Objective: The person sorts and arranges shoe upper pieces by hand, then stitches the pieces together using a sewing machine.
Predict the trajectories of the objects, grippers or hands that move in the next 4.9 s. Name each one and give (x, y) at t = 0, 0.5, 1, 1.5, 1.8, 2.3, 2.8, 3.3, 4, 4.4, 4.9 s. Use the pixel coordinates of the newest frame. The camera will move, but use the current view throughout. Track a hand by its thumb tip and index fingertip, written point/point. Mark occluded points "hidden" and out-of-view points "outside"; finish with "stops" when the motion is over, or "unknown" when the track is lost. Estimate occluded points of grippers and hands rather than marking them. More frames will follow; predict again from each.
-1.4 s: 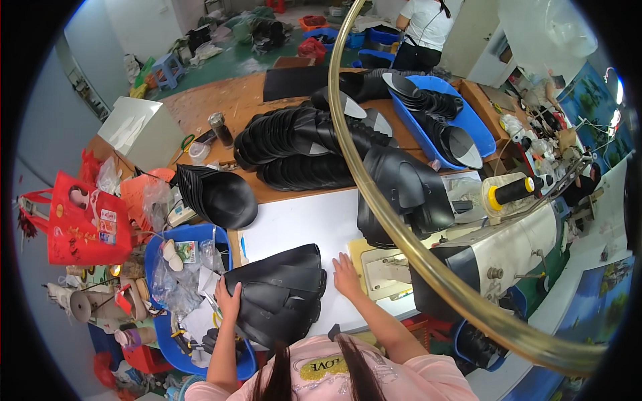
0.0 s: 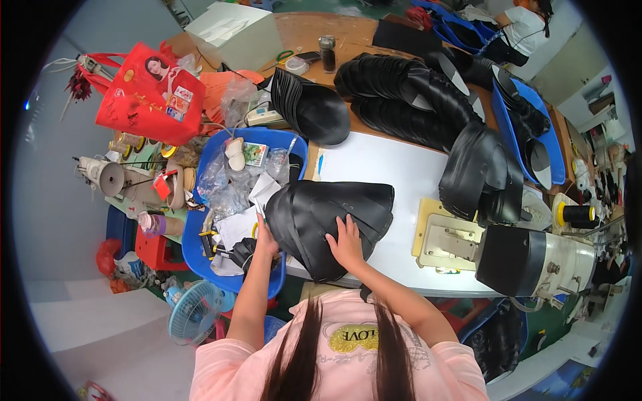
left hand: (256, 213)/(281, 212) (298, 215)/(299, 201) (295, 216)/(307, 203) (298, 248)/(317, 248) (323, 291)/(323, 290) (350, 175)/(344, 156) (348, 181)/(343, 162) (350, 179)/(342, 158) (358, 179)/(351, 157) (352, 179)/(345, 157) unknown
right hand: (328, 237)/(340, 219) (317, 225)/(328, 201) (309, 238)/(313, 206) (314, 257)/(310, 232) (345, 243)/(350, 223) (386, 235)/(394, 219) (385, 237)/(392, 222) (384, 237)/(391, 221) (390, 238)/(397, 223) (386, 236)/(393, 221) (388, 233)/(395, 220)

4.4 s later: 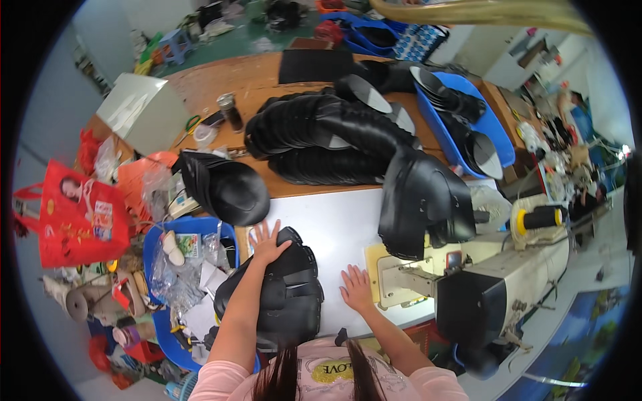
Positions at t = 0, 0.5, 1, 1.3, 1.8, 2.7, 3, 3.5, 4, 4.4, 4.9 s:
single black leather shoe upper: (429, 198) (429, 198) (428, 194) (434, 198) (377, 219) (278, 285) (285, 281) (286, 291) (282, 266) (292, 280) (303, 276)
right hand: (342, 288)/(344, 273) (343, 286)/(345, 272) (458, 196)/(471, 190) (465, 195)/(478, 191) (372, 246)/(358, 237) (306, 287)/(302, 273) (342, 292)/(331, 275) (317, 312)/(299, 296) (316, 268)/(323, 246) (333, 270)/(315, 274) (327, 278)/(326, 269)

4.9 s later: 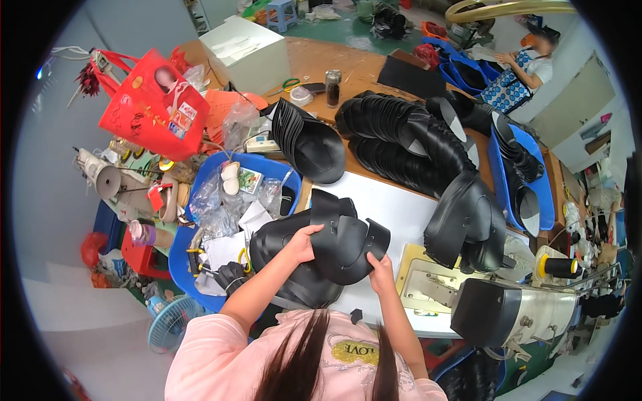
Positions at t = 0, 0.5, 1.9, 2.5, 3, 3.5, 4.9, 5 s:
single black leather shoe upper: (345, 246) (346, 251) (346, 251) (346, 252) (347, 252) (346, 252) (338, 233) (332, 238)
right hand: (367, 254)/(368, 247) (369, 258)/(370, 251) (370, 259)/(371, 252) (370, 260)/(371, 252) (370, 260)/(372, 253) (370, 261)/(372, 253) (356, 278)/(355, 276) (363, 278)/(367, 269)

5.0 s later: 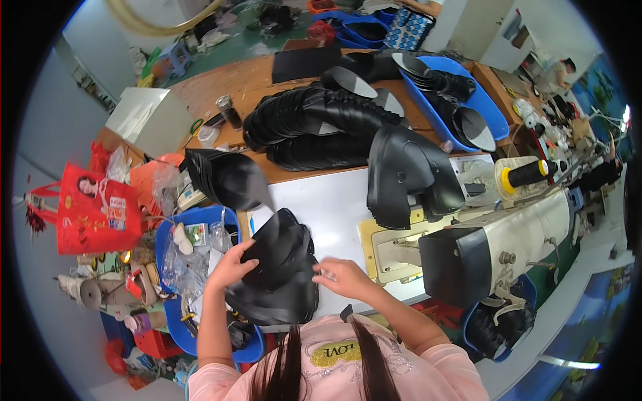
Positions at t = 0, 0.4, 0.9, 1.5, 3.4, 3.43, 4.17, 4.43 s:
single black leather shoe upper: (274, 256) (341, 217) (426, 167) (422, 165) stops
left hand: (259, 259)/(263, 241) (319, 229)/(322, 221) (407, 164)/(412, 157) (398, 164)/(377, 146) unknown
right hand: (318, 280)/(319, 269) (363, 238)/(373, 237) (397, 223)/(411, 216) (385, 213)/(401, 195) (346, 141)/(350, 114) stops

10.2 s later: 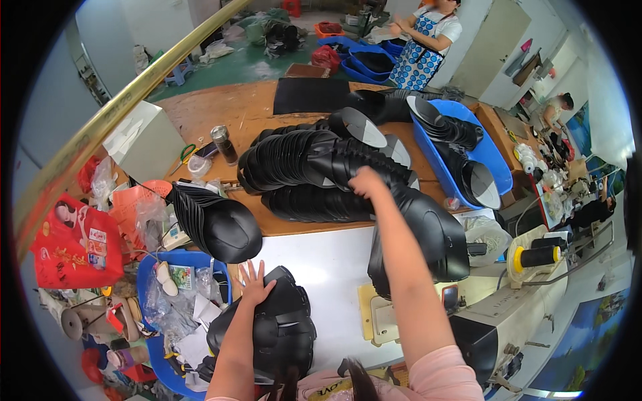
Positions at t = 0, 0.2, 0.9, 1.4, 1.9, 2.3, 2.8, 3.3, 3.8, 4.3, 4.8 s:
right hand: (354, 183)/(357, 185) (380, 153)/(387, 132) (310, 281)/(314, 264) (318, 291)/(315, 275) (314, 277)/(310, 254) (377, 162)/(385, 158) (410, 159)/(418, 153) (296, 326)/(293, 306) (324, 317)/(323, 309) (249, 302)/(254, 288) (269, 324)/(266, 303)

